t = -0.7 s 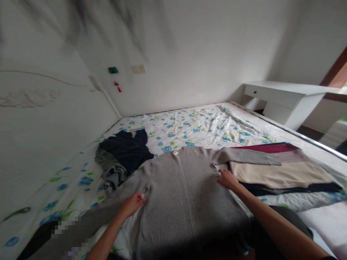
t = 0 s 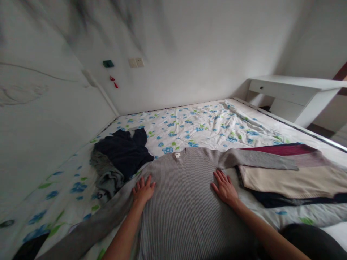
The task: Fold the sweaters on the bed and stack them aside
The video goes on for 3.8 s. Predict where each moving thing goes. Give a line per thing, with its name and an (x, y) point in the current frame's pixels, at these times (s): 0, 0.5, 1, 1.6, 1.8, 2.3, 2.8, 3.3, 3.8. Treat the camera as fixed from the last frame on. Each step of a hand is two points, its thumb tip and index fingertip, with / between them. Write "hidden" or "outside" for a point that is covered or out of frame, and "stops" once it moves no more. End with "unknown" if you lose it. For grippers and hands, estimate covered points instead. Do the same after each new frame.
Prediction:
gray ribbed sweater: (189, 201) (185, 197) (185, 197) (185, 197) (185, 197) (185, 197) (185, 197) (184, 191) (182, 190)
left hand: (152, 182)/(148, 177) (171, 162)/(168, 157) (173, 160)/(172, 153) (153, 171)/(149, 166) (140, 180)/(138, 173) (139, 184)/(139, 175) (153, 167)/(153, 160) (142, 162)/(140, 160) (156, 156)/(154, 157)

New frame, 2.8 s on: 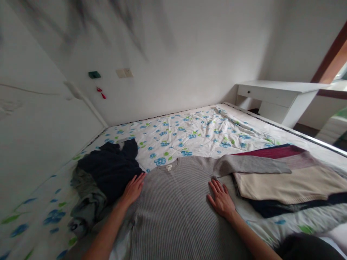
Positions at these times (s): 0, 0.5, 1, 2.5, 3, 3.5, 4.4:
gray ribbed sweater: (179, 214) (180, 209) (177, 208) (182, 210) (183, 219) (185, 235) (186, 222)
left hand: (144, 183)/(145, 175) (133, 178)/(130, 176) (148, 170)/(146, 172) (142, 231)/(144, 224) (147, 215)/(147, 208) (137, 217)/(139, 206) (138, 221)/(142, 211)
right hand: (209, 195)/(210, 183) (210, 195)/(210, 183) (209, 195)/(210, 182) (271, 161)/(274, 165) unknown

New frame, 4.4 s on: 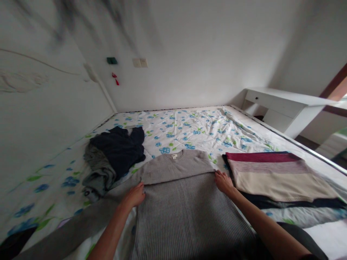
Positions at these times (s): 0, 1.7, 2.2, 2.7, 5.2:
right hand: (216, 179)/(213, 175) (213, 175)/(208, 174) (218, 177)/(215, 172) (210, 176)/(206, 170) (212, 213)/(205, 206)

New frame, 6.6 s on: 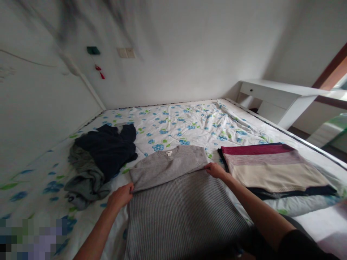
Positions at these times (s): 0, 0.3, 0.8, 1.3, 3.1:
gray ribbed sweater: (179, 196) (179, 196) (179, 196) (179, 198) (181, 209)
left hand: (129, 196)/(132, 194) (136, 194)/(138, 188) (145, 190)/(143, 182) (138, 178)/(140, 174) (137, 254)/(122, 256)

